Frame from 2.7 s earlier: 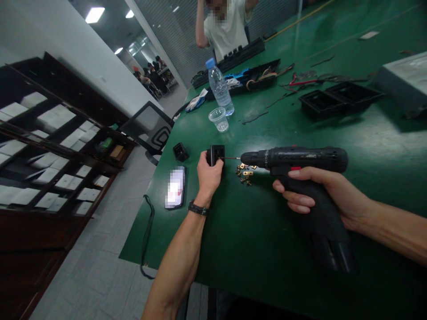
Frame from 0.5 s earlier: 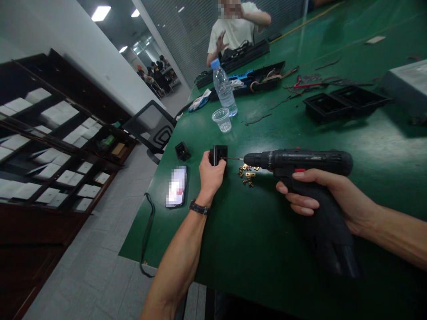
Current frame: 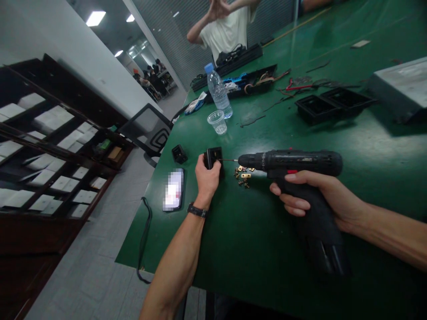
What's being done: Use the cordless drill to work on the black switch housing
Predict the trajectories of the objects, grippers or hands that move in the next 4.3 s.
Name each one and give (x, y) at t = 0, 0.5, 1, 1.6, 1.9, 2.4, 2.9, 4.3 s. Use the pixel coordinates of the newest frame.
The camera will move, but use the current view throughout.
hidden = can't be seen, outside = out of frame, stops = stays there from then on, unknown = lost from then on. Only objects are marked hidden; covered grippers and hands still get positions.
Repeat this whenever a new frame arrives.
black cordless drill: (299, 166) (296, 166) (298, 167) (289, 168) (290, 167) (292, 166) stops

